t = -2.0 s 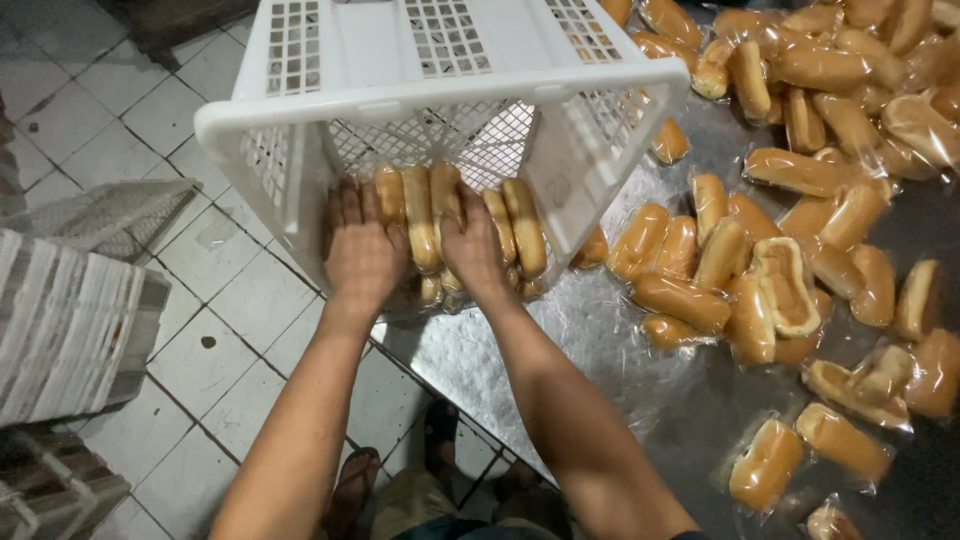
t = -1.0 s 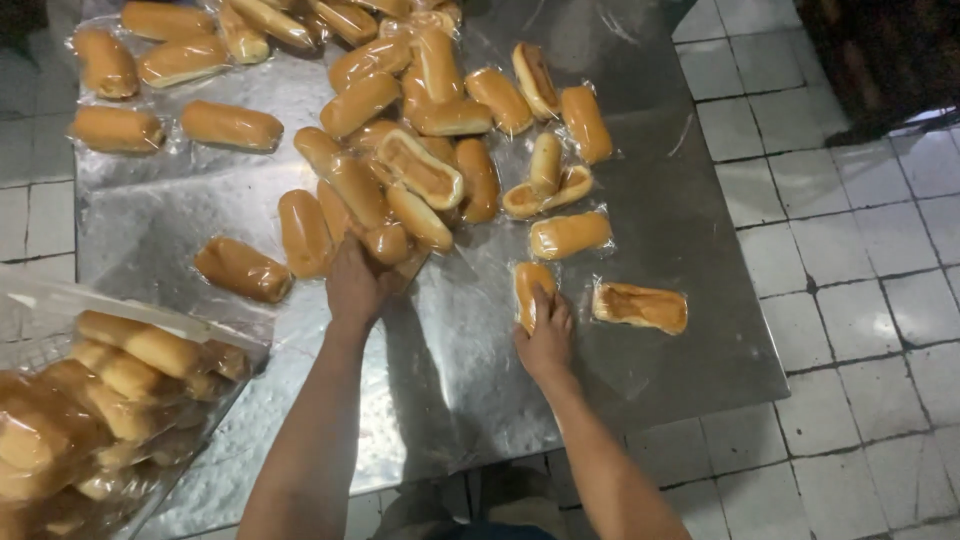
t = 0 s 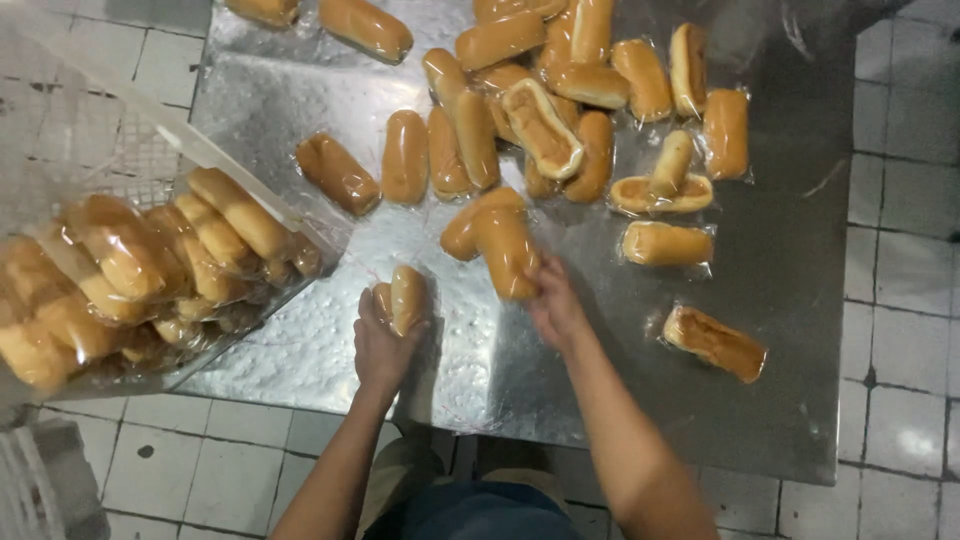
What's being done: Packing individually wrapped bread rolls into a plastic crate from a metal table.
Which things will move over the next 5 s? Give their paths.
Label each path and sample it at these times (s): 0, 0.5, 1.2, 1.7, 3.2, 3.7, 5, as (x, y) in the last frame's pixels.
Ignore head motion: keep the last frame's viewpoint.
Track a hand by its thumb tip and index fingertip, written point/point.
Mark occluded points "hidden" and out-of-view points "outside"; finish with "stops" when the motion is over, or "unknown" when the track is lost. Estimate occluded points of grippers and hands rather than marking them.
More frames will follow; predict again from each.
wrapped bread roll: (405, 297) (412, 316) outside outside hidden hidden hidden
wrapped bread roll: (382, 305) (394, 307) (49, 257) hidden hidden hidden hidden
wrapped bread roll: (510, 252) (463, 304) (157, 210) (156, 181) hidden hidden hidden
wrapped bread roll: (542, 129) (542, 129) (542, 129) (542, 129) (542, 129) (544, 129) (348, 340)
wrapped bread roll: (670, 165) (670, 165) (670, 165) (670, 165) (670, 165) (620, 183) (374, 367)
left hand: (427, 325)/(363, 293) (420, 297)/(382, 297) (135, 237)/(57, 241) (92, 193)/(101, 199) (476, 220)/(460, 184) (597, 189)/(586, 152) (379, 360)/(342, 330)
right hand: (528, 269)/(531, 249) (459, 303)/(487, 274) (148, 267)/(202, 190) (214, 211)/(197, 186) (618, 241)/(629, 234) (635, 175)/(646, 179) (419, 319)/(400, 276)

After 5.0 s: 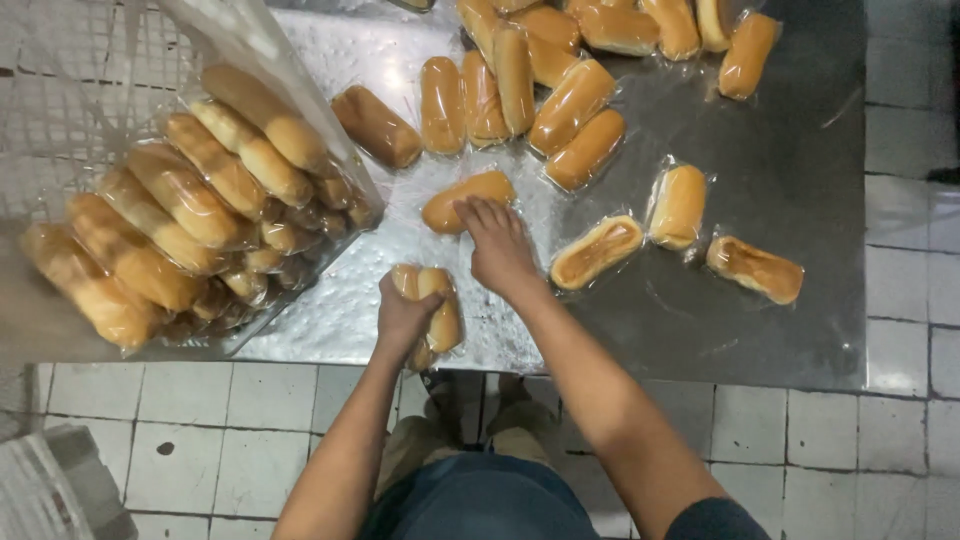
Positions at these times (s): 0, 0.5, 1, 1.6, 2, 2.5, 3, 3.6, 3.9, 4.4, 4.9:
wrapped bread roll: (465, 201) (465, 201) (465, 201) (465, 201) (465, 201) (465, 201) (465, 201) (465, 201) (465, 201) (458, 213) (461, 277)
wrapped bread roll: (405, 285) (408, 286) hidden hidden hidden hidden hidden hidden hidden (367, 278) (388, 265)
wrapped bread roll: (437, 307) (437, 300) (433, 326) (434, 311) (421, 311) (414, 300) (413, 302) (433, 293) (444, 315) hidden hidden
wrapped bread roll: (595, 251) (595, 251) (595, 251) (595, 251) (524, 254) (517, 265) outside hidden hidden hidden hidden
wrapped bread roll: (585, 148) (585, 148) (585, 148) (585, 148) (585, 148) (585, 148) (585, 148) (561, 214) (424, 256) (394, 281) (417, 258)
left hand: (448, 295)/(402, 273) (417, 275)/(408, 278) (419, 291)/(424, 298) (424, 279)/(414, 282) (414, 274)/(401, 277) (408, 270)/(395, 276) (399, 269)/(399, 276) (422, 255)/(411, 263) (458, 258)/(419, 259) (412, 279)/(354, 274) (452, 264)/(373, 260)
right hand: (480, 255)/(458, 213) (421, 316)/(444, 267) unknown

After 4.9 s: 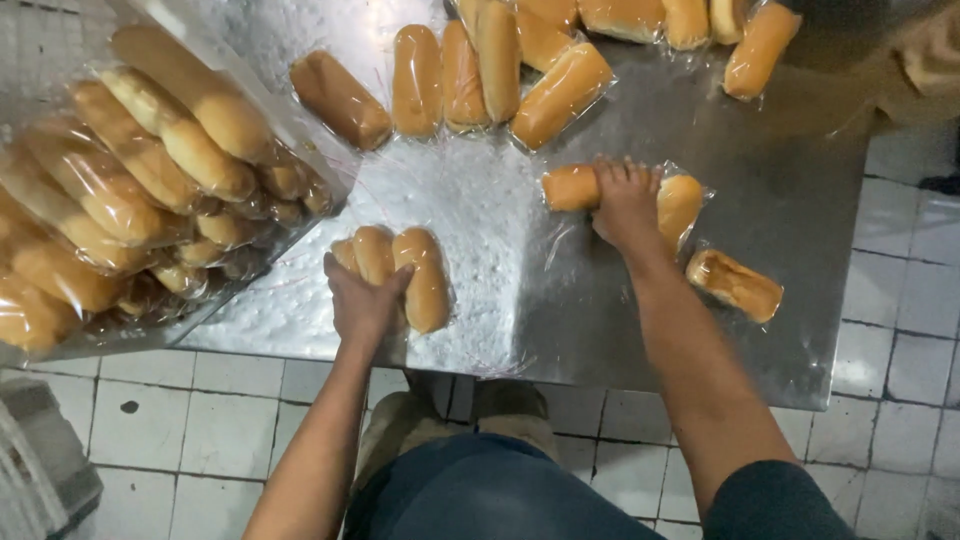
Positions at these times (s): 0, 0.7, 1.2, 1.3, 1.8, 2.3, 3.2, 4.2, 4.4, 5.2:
wrapped bread roll: (422, 279) (422, 279) (503, 264) (499, 265) (266, 358) outside outside (30, 154) (65, 153) hidden
wrapped bread roll: (345, 258) (412, 254) (448, 252) (443, 255) (199, 356) hidden hidden hidden hidden hidden
wrapped bread roll: (374, 258) (446, 261) (474, 259) (468, 262) (227, 364) outside outside hidden hidden hidden
wrapped bread roll: (585, 187) (521, 229) (535, 249) (534, 253) (357, 302) (28, 140) (54, 142) (67, 140) (71, 140) (56, 142)
left hand: (412, 267)/(326, 254) (461, 267)/(402, 245) (487, 267)/(434, 237) (485, 267)/(433, 237) (268, 370)/(185, 326) outside (22, 198)/outside (59, 166)/(7, 138) (74, 160)/outside outside
right hand: (599, 205)/(593, 164) (501, 267)/(537, 227) (509, 262)/(531, 232) (521, 256)/(530, 232) (295, 334)/(316, 263) outside outside/(4, 107) outside outside (5, 200)/(20, 140)

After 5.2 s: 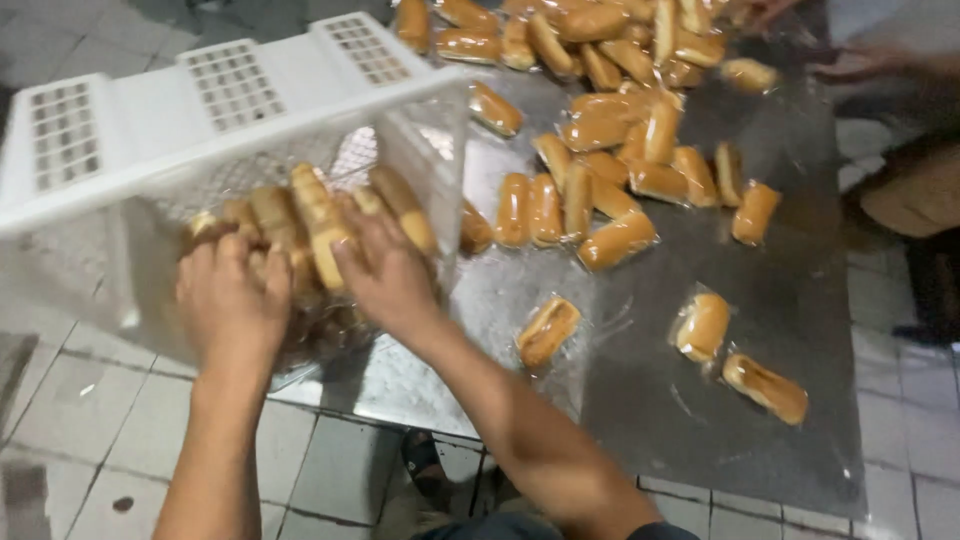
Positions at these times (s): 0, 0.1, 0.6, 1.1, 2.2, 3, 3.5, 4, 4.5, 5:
wrapped bread roll: (702, 326) (702, 326) (702, 326) (702, 326) (528, 350) (431, 238) (389, 173) (391, 178) (391, 170) (391, 170)
wrapped bread roll: (617, 239) (617, 239) (618, 241) (542, 314) (456, 360) (363, 197) (364, 190) stops
wrapped bread roll: (547, 332) (547, 332) (581, 314) (542, 312) (416, 358) (332, 201) (340, 183) (342, 200) (343, 216) (343, 216)
left hand: (280, 260)/(263, 249) (358, 298)/(350, 295) (589, 356)/(562, 303) (588, 325)/(544, 318) (480, 387)/(426, 360) (391, 235)/(321, 215) (366, 209)/(319, 174) (352, 205)/(316, 159) (267, 291)/(228, 260) (216, 310)/(206, 286)
right hand: (342, 251)/(346, 218) (418, 299)/(412, 276) (638, 269)/(625, 232) (577, 310)/(562, 321) (534, 380)/(529, 330) (444, 288)/(464, 223) (403, 195)/(413, 176) (396, 242)/(397, 214) (390, 299)/(401, 270) (351, 283)/(362, 251)

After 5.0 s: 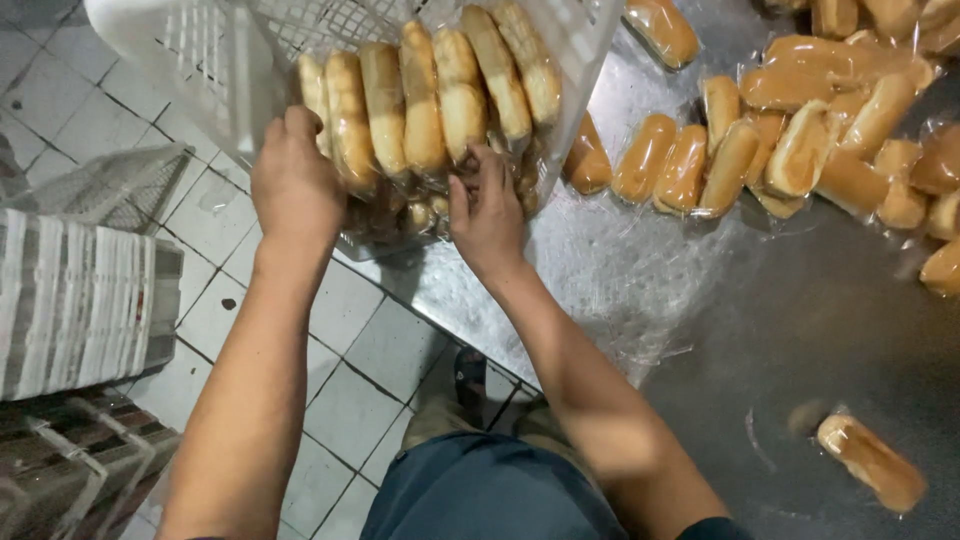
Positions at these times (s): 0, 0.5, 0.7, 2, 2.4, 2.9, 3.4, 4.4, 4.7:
wrapped bread roll: (645, 158) (645, 158) (645, 158) (645, 158) (604, 230) (587, 266) (587, 266) (559, 259) (606, 288)
wrapped bread roll: (727, 168) (727, 168) (727, 168) (732, 196) (675, 318) (584, 316) (584, 354) (517, 312) (495, 289)
wrapped bread roll: (682, 168) (682, 168) (682, 168) (681, 198) (645, 268) (650, 361) (740, 378) (542, 332) (521, 309)
wrapped bread roll: (720, 108) (720, 108) (720, 108) (768, 107) (701, 245) (702, 342) stops
wrapped bread roll: (799, 148) (799, 148) (799, 148) (773, 158) (722, 277) (716, 263) stops
wrapped bread roll: (850, 181) (850, 181) (850, 181) (868, 192) (782, 273) stops
wrapped bread roll: hidden hidden hidden hidden (774, 300) (739, 308) stops
left hand: (318, 163)/(314, 136) (344, 205)/(328, 175) (403, 261)/(393, 238) (797, 153)/(760, 127) (682, 283)/(652, 253) (574, 344)/(557, 295) (583, 383)/(580, 352) (561, 355)/(509, 332) (543, 330)/(490, 296)
right hand: (450, 177)/(471, 144) (459, 294)/(461, 261) (503, 332)/(505, 304) (808, 166)/(836, 141) (721, 319)/(741, 301) (634, 362)/(673, 344) (750, 385)/(753, 372) (565, 301)/(576, 258) (584, 320)/(610, 284)

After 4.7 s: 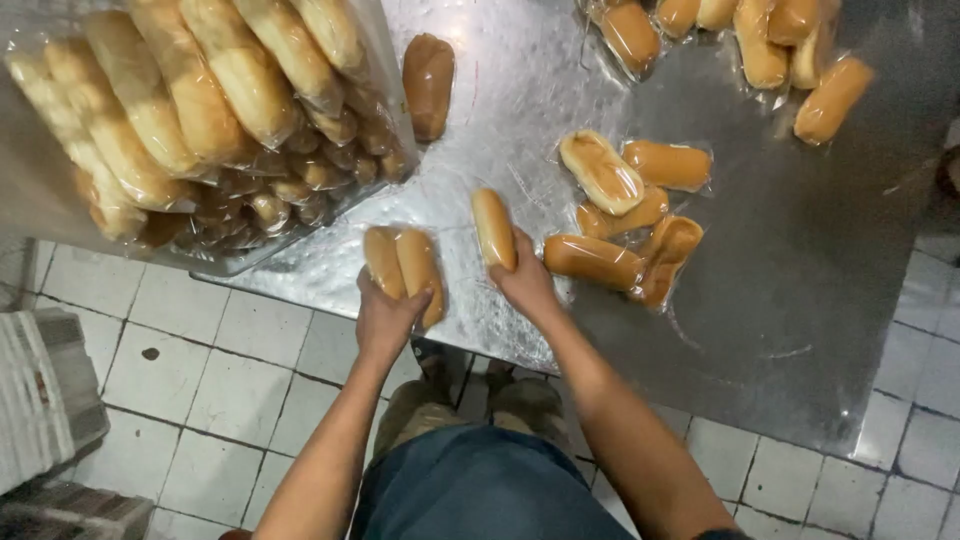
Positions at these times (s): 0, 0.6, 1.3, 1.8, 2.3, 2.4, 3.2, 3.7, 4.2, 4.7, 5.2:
wrapped bread roll: (667, 260) (667, 260) (667, 260) (667, 260) (667, 260) (667, 260) (667, 260) (667, 260) (667, 260) (648, 275) (525, 252)
wrapped bread roll: (494, 228) (497, 265) (456, 290) (69, 37) (93, 59) (88, 56) (101, 58) (101, 58) hidden hidden hidden
wrapped bread roll: (382, 262) (442, 247) (389, 290) outside outside outside outside outside hidden hidden hidden
wrapped bread roll: (418, 274) (468, 258) (424, 297) (58, 73) (36, 80) (27, 81) (27, 81) (27, 81) hidden hidden hidden
wrapped bread roll: (593, 260) (580, 248) (489, 282) outside outside outside outside outside hidden hidden hidden
left hand: (438, 290)/(379, 270) (492, 287)/(413, 242) (457, 321)/(367, 289) (55, 83)/outside outside (0, 195)/outside (109, 210)/(82, 215) (61, 194)/outside (295, 268)/(237, 244) (629, 283)/(596, 278) (554, 236)/(525, 240)
right hand: (484, 266)/(504, 222) (587, 270)/(589, 226) (454, 298)/(474, 252) (41, 18)/outside outside outside outside outside (372, 184)/(377, 129) (647, 297)/(653, 272) (605, 199)/(615, 172)

